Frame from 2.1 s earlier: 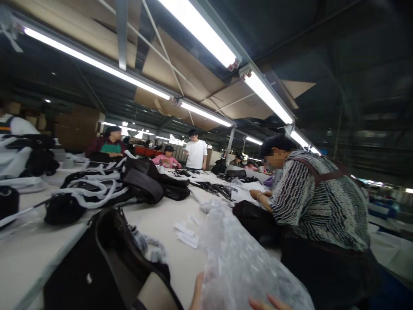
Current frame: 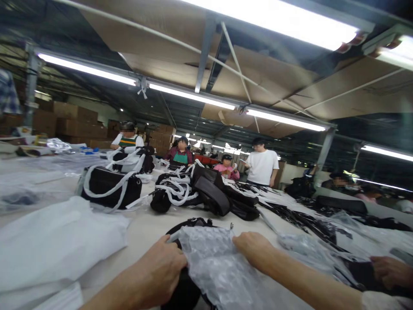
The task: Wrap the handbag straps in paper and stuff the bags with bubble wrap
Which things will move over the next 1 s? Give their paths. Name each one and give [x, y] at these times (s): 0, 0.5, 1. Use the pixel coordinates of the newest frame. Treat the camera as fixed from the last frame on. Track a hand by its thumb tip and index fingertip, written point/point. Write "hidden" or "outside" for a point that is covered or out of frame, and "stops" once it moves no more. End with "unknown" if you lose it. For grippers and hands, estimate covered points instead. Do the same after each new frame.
black handbag with wrapped handles: [184, 267] [179, 260] [169, 287]
bubble wrap sheet: [216, 265] [244, 261] [221, 273]
left hand: [179, 271]/[184, 277] [187, 301]/[189, 306] [180, 282]/[187, 273]
right hand: [246, 248]/[239, 250] [256, 215]/[242, 212] [221, 232]/[221, 237]

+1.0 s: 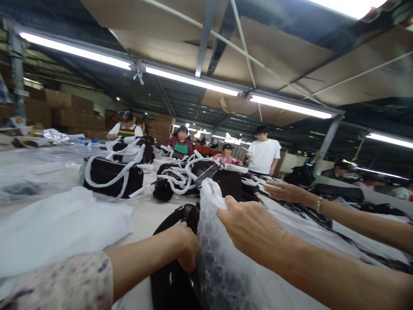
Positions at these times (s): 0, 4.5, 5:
black handbag with wrapped handles: [176, 267] [163, 278] [180, 291]
bubble wrap sheet: [229, 258] [195, 248] [188, 250]
left hand: [187, 265]/[193, 257] [227, 288]/[220, 293] outside
right hand: [228, 219]/[228, 224] [195, 251]/[180, 233] [188, 246]/[187, 250]

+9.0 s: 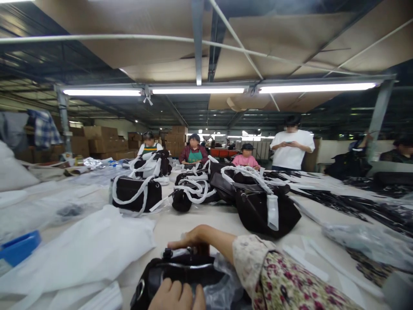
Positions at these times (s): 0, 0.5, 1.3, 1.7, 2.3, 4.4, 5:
black handbag with wrapped handles: [197, 283] [188, 285] [200, 302] [198, 297] [213, 294] [227, 299] [212, 294]
bubble wrap sheet: [229, 284] [228, 292] [221, 305] [221, 305] [225, 283] [207, 271] [207, 271]
rolled paper-wrapped shoulder strap: [192, 239] [191, 231] [193, 253] [194, 264] hidden hidden hidden
right hand: [173, 256]/[183, 251] [183, 219]/[194, 219] [205, 277]/[194, 241] [217, 271]/[200, 259] [251, 296]/[244, 302] [311, 259]/[290, 244] [269, 265]/[280, 281]

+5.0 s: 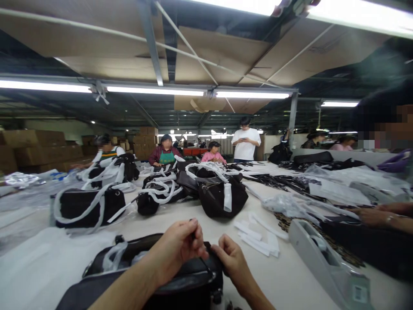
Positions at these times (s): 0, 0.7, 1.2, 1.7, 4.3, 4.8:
black handbag with wrapped handles: [152, 280] [186, 276] [186, 276] [185, 264] hidden hidden
white paper tie strip: hidden hidden hidden hidden [114, 213] [128, 190]
left hand: [203, 220]/[198, 238] [108, 233]/[109, 229] [167, 221]/[160, 227] [161, 218]/[173, 194] unknown
right hand: [211, 242]/[221, 252] [237, 229]/[241, 237] unknown

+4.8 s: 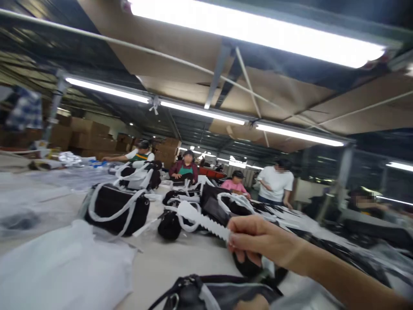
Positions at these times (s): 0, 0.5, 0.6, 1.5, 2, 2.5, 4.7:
white paper tie strip: [203, 221] [286, 301] [265, 250] [278, 200] [271, 200] [277, 204] [225, 202]
right hand: [226, 242]/[235, 252] [305, 309]/[302, 305] [292, 271]/[288, 266] [334, 202]/[309, 210] [326, 208]/[304, 215] [319, 194]/[299, 204] unknown

